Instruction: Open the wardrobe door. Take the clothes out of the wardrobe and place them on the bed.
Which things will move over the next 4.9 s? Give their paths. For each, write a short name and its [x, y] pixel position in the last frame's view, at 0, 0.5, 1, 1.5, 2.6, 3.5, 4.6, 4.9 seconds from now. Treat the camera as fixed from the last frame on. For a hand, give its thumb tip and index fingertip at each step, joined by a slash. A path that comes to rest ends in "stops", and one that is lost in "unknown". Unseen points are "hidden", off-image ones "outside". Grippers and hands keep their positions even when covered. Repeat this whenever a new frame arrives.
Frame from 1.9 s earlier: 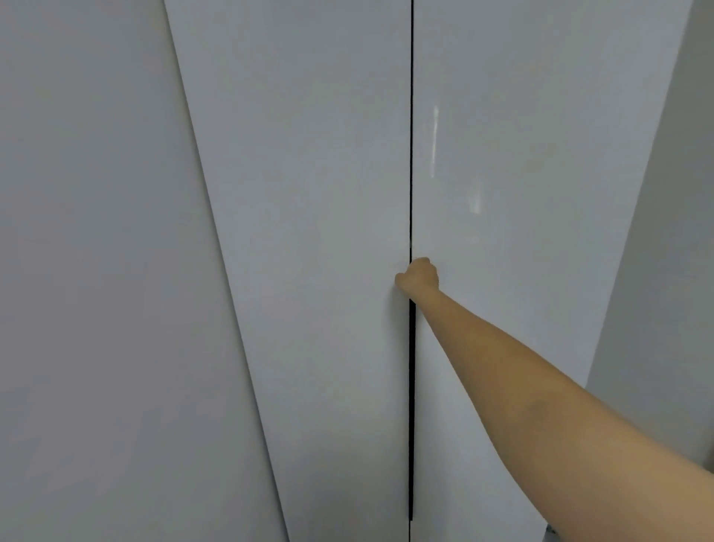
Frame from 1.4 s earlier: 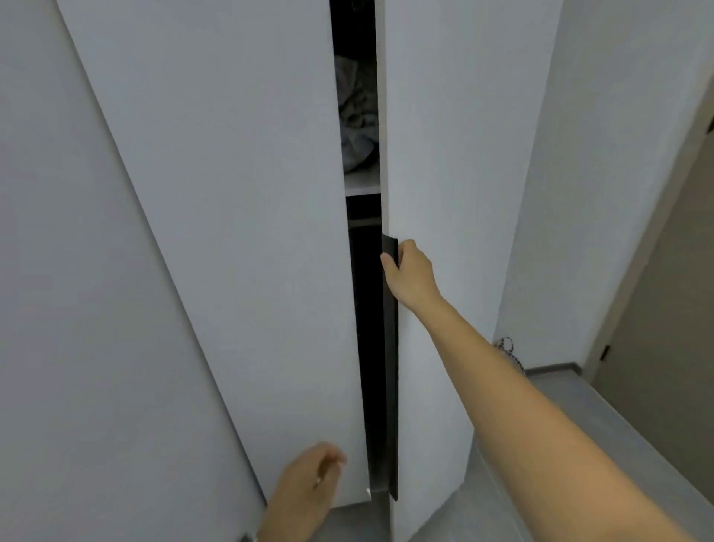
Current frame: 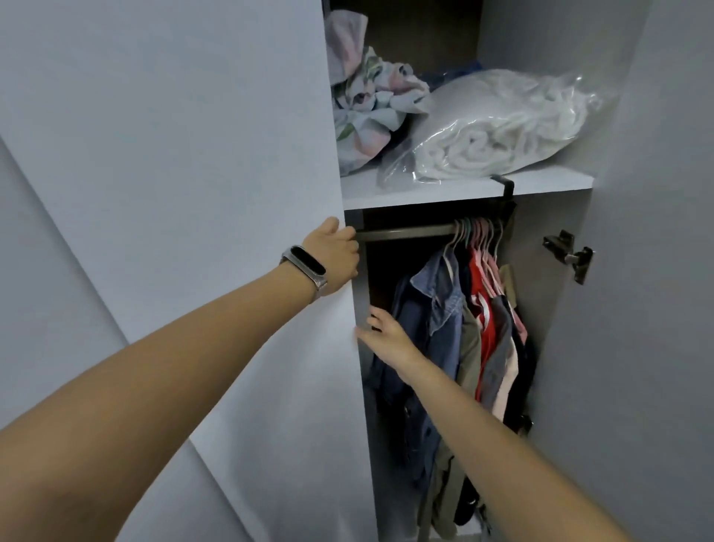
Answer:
plain white wardrobe door: [223, 235] [232, 271] [139, 380] outside [140, 369] stops
rust velvet pants on blue hanger: hidden hidden [223, 452] [223, 452] [263, 353] [287, 352] [302, 349] [317, 354]
blue denim jacket on hanger: [430, 335] [430, 335] [430, 335] [430, 335] [411, 341] [340, 327] stops
black pants with yellow print on hanger: hidden hidden hidden [125, 500] [125, 500] [245, 327] [281, 358] [289, 376]
blue sweatpants on pink hanger: hidden hidden hidden [216, 426] [216, 426] [231, 426] [275, 382] [268, 373]
navy and gray striped jacket on hanger: hidden hidden hidden hidden [458, 271] [435, 345] [394, 342] [403, 305]
red and gray tracksuit on hangers: [482, 313] [482, 313] [482, 313] [482, 313] [482, 313] [477, 379] [420, 359] [434, 328]
left hand: [353, 266]/[349, 262] [334, 292]/[329, 308] [145, 484]/[169, 493] outside [245, 325]/[213, 309] [219, 322]/[204, 313] [296, 288]/[281, 279] [304, 307]/[290, 276]
right hand: [353, 327]/[363, 309] [335, 357]/[352, 366] outside outside [422, 295]/[434, 274] [439, 278]/[469, 257] [388, 277]/[401, 261] [347, 301]/[360, 295]

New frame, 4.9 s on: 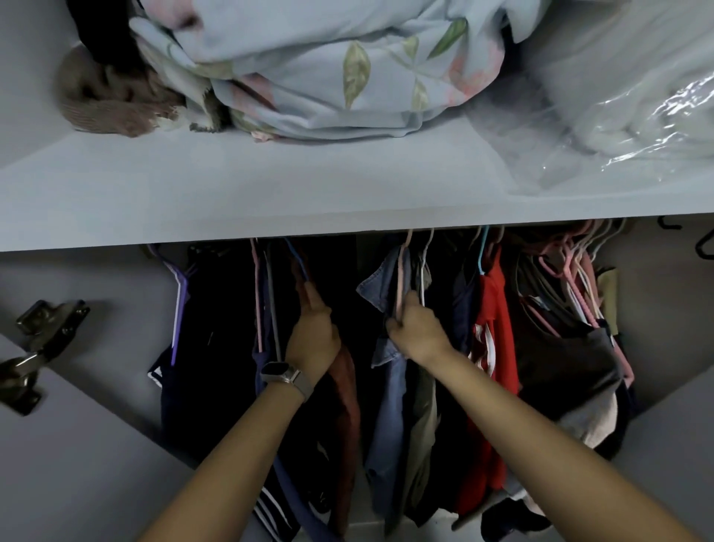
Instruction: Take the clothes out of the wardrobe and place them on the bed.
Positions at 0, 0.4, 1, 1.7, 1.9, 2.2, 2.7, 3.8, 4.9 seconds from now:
rust velvet pants on blue hanger: [344, 391] [335, 393] [335, 395] [346, 418] [374, 450] [449, 508] outside hidden hidden
blue denim jacket on hanger: [387, 374] [380, 373] [360, 392] [377, 395] [415, 398] [445, 377] outside hidden hidden
left hand: [325, 323]/[303, 276] [328, 325]/[318, 283] [338, 331]/[340, 286] [339, 287]/[356, 285] [364, 280]/[382, 280] [419, 343]/[415, 364] outside unknown
right hand: [387, 319]/[404, 307] [379, 298]/[408, 262] [336, 282]/[357, 267] [350, 277]/[359, 306] [364, 314]/[378, 338] [435, 408]/[474, 419] outside unknown

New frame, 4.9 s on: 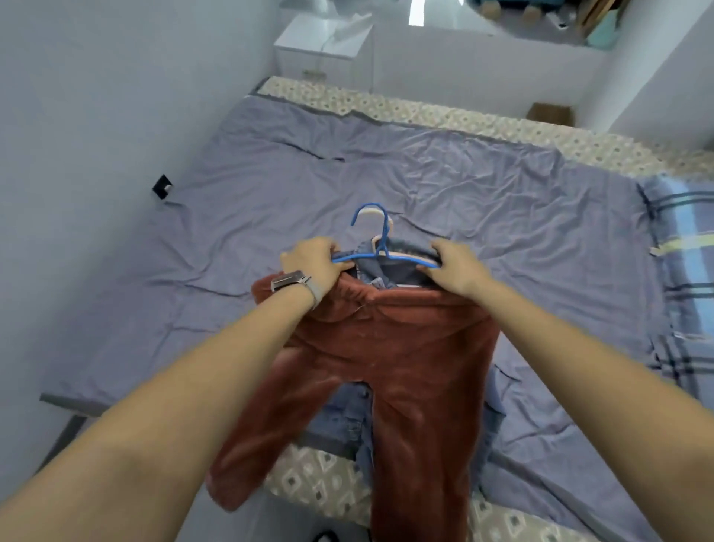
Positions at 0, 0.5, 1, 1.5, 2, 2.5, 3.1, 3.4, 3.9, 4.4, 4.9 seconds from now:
rust velvet pants on blue hanger: [385, 352] [384, 334] [374, 259] stops
left hand: [355, 261]/[336, 263] [321, 291]/[320, 284] [174, 412]/[159, 391] unknown
right hand: [418, 269]/[432, 263] [412, 278]/[419, 263] [238, 371]/[231, 348] unknown

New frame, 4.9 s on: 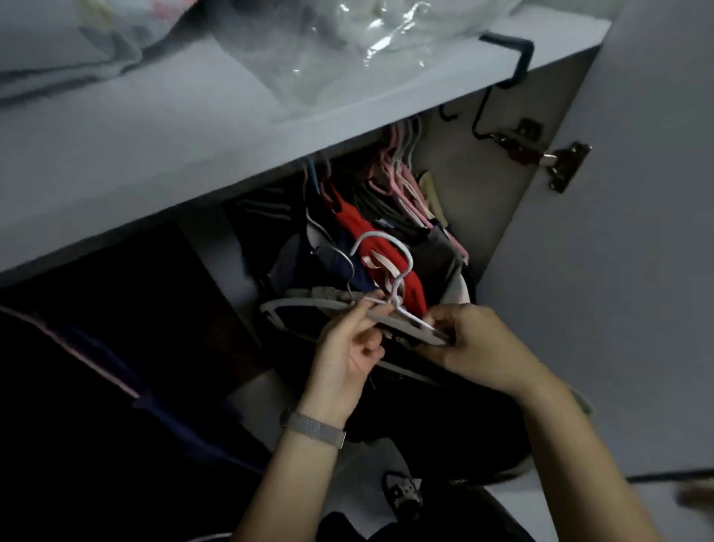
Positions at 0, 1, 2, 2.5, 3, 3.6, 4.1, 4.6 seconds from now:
black pants with yellow print on hanger: [413, 413] outside hidden hidden hidden hidden hidden hidden

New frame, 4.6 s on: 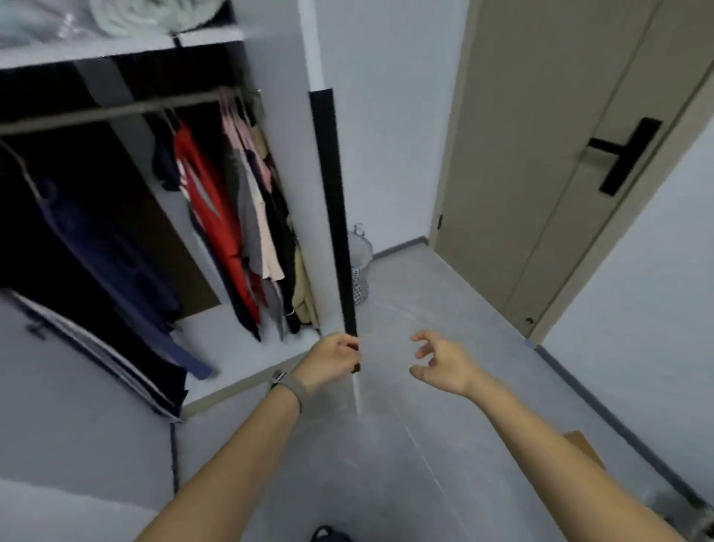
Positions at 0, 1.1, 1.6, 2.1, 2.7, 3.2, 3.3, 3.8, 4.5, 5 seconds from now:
blue sweatpants on pink hanger: [112, 274] [112, 274] [91, 256] [125, 286] [150, 279] [164, 240] [185, 247] [226, 301] [316, 399] outside
navy and gray striped jacket on hanger: [184, 212] [184, 212] [189, 218] [184, 228] [148, 247] [149, 275] [164, 276] [238, 243] [392, 423] outside
left hand: [358, 351]/[360, 342] [116, 247]/[118, 242] [69, 198]/[65, 189] [51, 201]/[49, 194] [71, 185]/[72, 175] [37, 184]/[40, 175] [54, 175]/[54, 164] [165, 197]/[178, 204] [315, 352]/[292, 327] outside
right hand: [410, 368]/[411, 338] [160, 232]/[166, 221] [161, 174]/[165, 152] [135, 175]/[137, 172] [68, 166]/[91, 157] [88, 139]/[82, 140] [96, 144]/[93, 145] [168, 208]/[180, 215] [332, 393]/[350, 404] outside

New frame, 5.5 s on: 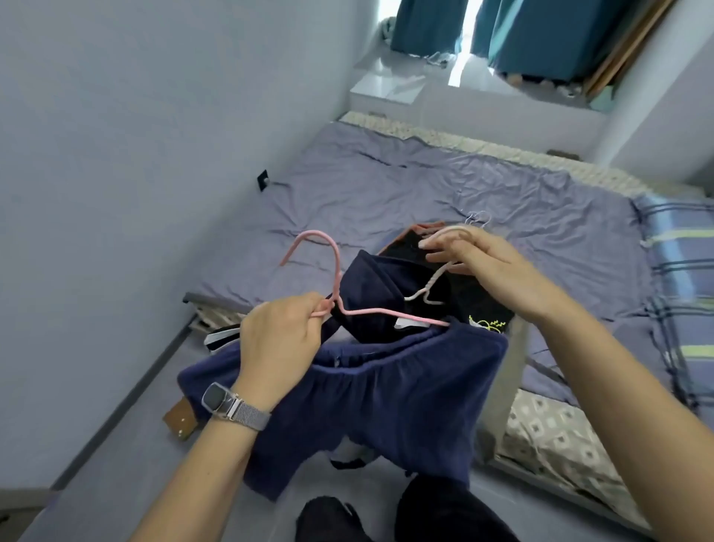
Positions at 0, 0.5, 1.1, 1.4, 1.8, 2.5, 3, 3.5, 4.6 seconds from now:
blue sweatpants on pink hanger: [374, 402] [444, 305] [471, 258] [449, 271] [449, 271] hidden hidden hidden hidden
navy and gray striped jacket on hanger: [385, 302] [430, 264] [431, 309] [420, 329] [420, 329] hidden hidden hidden hidden
left hand: [313, 307]/[312, 322] [435, 215]/[418, 224] [459, 167]/[459, 163] [428, 197]/[430, 199] [327, 282]/[325, 282] unknown
right hand: [438, 240]/[422, 251] [455, 184]/[454, 206] [495, 182]/[494, 182] [452, 230]/[448, 221] [360, 264]/[347, 256] unknown

